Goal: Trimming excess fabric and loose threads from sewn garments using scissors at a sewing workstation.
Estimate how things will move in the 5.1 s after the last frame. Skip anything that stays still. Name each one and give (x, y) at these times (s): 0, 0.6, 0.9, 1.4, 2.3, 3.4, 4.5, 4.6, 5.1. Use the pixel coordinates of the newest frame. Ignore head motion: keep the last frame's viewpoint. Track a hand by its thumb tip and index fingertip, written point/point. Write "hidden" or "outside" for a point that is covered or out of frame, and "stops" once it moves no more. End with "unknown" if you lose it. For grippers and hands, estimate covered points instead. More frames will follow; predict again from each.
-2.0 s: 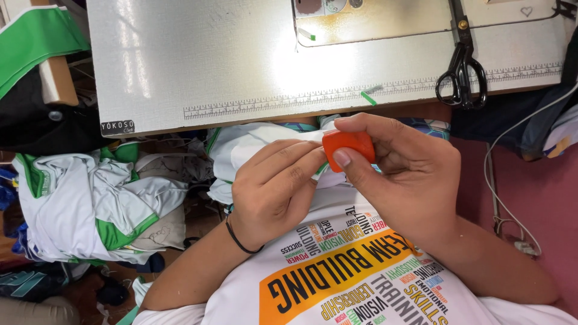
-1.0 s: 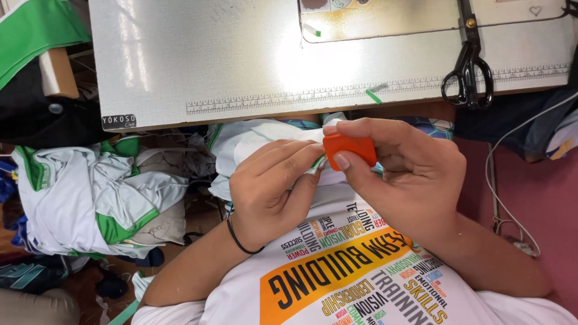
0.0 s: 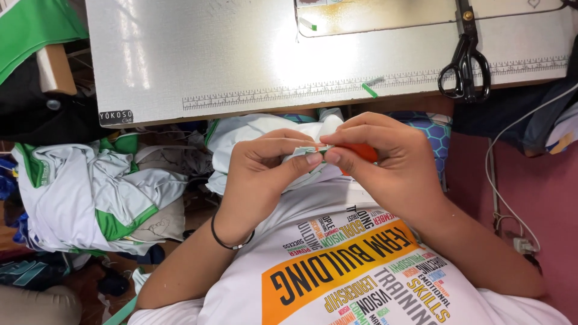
orange tailor's chalk: (358, 153) (357, 135) (345, 149) (342, 150) (344, 142) (423, 142) (386, 113) (383, 113) (375, 131)
white garment with green trim: (262, 134) (266, 131) (263, 130) (260, 132) (254, 134) (258, 161) (264, 156) (262, 154) (294, 147)
left hand: (319, 159)/(321, 150) (309, 153)/(311, 142) (308, 153)/(316, 139) (310, 155)/(318, 139) (317, 158)/(318, 145) (154, 110)/(153, 113) (213, 142)/(182, 155) (215, 134)/(186, 147) (290, 135)/(274, 88)
right hand: (325, 155)/(324, 140) (349, 144)/(346, 109) (335, 160)/(345, 130) (333, 157)/(343, 125) (334, 143)/(348, 112) (366, 140)/(378, 130) (346, 112)/(345, 108) (345, 116)/(343, 111) (333, 136)/(335, 73)

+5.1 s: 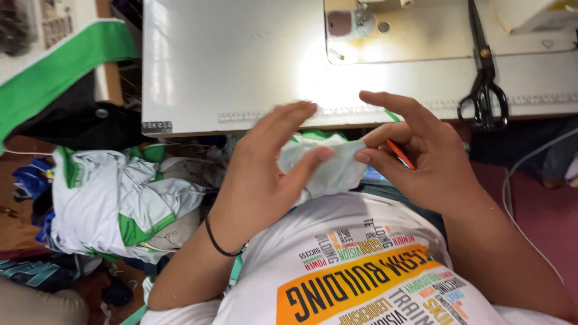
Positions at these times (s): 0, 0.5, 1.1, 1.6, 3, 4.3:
orange tailor's chalk: (401, 154) (400, 180) (372, 177) (404, 165) (388, 154) (525, 66)
white garment with green trim: (325, 164) (264, 154) (314, 177) (333, 169) (290, 154) (336, 179)
left hand: (323, 154)/(311, 111) (361, 172)/(356, 168) (318, 158)/(314, 155) (354, 183)/(350, 173) (364, 176)/(361, 172) (374, 219)/(358, 161)
right hand: (361, 157)/(366, 101) (365, 174)/(366, 127) (368, 183)/(355, 158) (390, 179)/(420, 146) (393, 150)/(429, 123) (388, 196)/(365, 182)

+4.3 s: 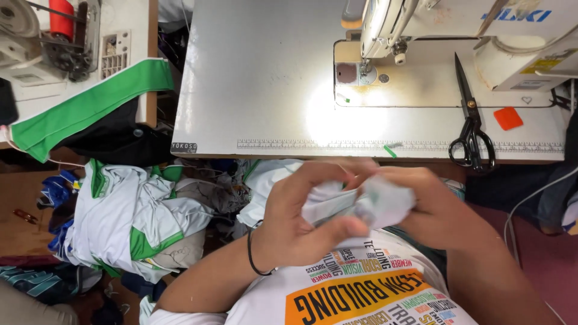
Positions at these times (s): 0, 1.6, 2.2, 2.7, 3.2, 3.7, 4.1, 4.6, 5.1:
white garment with green trim: (334, 194) (209, 79) (236, 83) (313, 113) (357, 183) (354, 189) (338, 187) (321, 178) (312, 177)
black tailor's scissors: (471, 110) (471, 110) (471, 110) (471, 110) (471, 110) (471, 110) (471, 110) (472, 114) (442, 186)
left hand: (363, 226)/(351, 176) (202, 109)/(192, 83) (222, 114)/(214, 94) (319, 141)/(325, 137) (335, 176)/(333, 183) (353, 184)/(339, 188) (336, 170)/(325, 168) (318, 170)/(290, 146) (305, 161)/(273, 146)

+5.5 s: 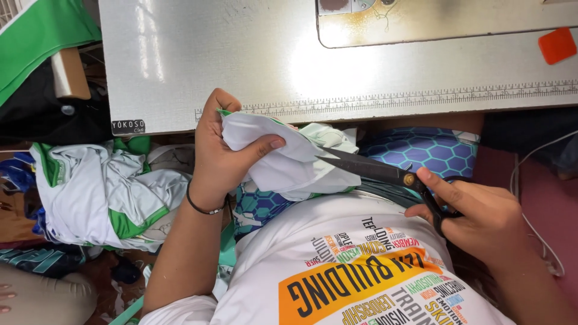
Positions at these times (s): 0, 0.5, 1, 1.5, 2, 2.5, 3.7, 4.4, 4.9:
white garment with green trim: (289, 161) (285, 161) (284, 163) (286, 163) (290, 162) (298, 144) (299, 153) stops
black tailor's scissors: (408, 180) (399, 181) (407, 184) (403, 182) (391, 177) (384, 168) (380, 172) stops
left hand: (282, 138)/(235, 124) (280, 138)/(232, 125) (276, 141)/(228, 127) (278, 142)/(234, 126) (290, 147)/(253, 123) (302, 115)/(273, 90) (313, 132)/(287, 106) stops
right hand: (409, 206)/(424, 171) (403, 199)/(416, 173) (407, 198)/(424, 176) (405, 197)/(418, 173) (392, 220)/(405, 171) (396, 216)/(394, 166) (399, 221)/(390, 169) stops

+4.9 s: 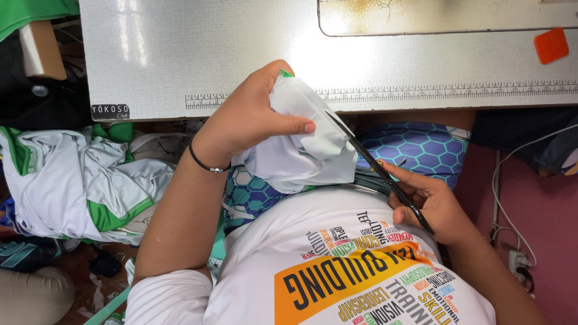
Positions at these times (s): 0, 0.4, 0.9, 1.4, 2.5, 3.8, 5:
white garment with green trim: (298, 146) (299, 147) (298, 146) (300, 146) (297, 146) (307, 160) (335, 140)
black tailor's scissors: (377, 167) (377, 168) (375, 165) (376, 167) (376, 167) (377, 169) (502, 38)
left hand: (314, 128)/(290, 100) (315, 130)/(289, 101) (313, 129)/(286, 101) (314, 130)/(289, 101) (315, 118)/(296, 104) (332, 134)/(317, 118) (320, 107)/(339, 95)
right hand: (393, 217)/(384, 165) (387, 215)/(385, 165) (387, 211)/(384, 165) (391, 216)/(385, 165) (388, 215)/(384, 167) (384, 216)/(383, 169) (476, 93)/(512, 46)

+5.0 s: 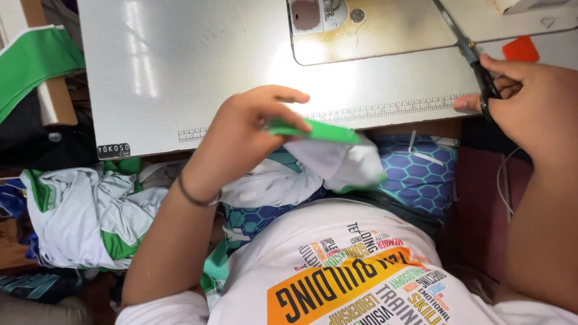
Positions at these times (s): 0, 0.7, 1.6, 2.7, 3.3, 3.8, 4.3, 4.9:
white garment with green trim: (312, 164) (318, 171) (283, 185) (284, 178) (281, 180) (279, 189) stops
black tailor's scissors: (471, 52) (456, 60) (456, 60) (465, 57) (470, 92) (408, 182) (401, 188) (374, 190)
left hand: (295, 135)/(310, 124) (303, 199)/(301, 166) (256, 177)/(244, 129) (264, 148)/(265, 149) (251, 153)/(257, 157) (241, 175)/(258, 159) (240, 174)/(257, 158) (240, 130)/(248, 161)
right hand: (453, 106)/(482, 59) (333, 185)/(343, 176) (338, 175)/(339, 169) (471, 101)/(477, 75) (463, 137)/(483, 83) (420, 192)/(423, 171) (415, 197)/(416, 176) (400, 237)/(389, 183)

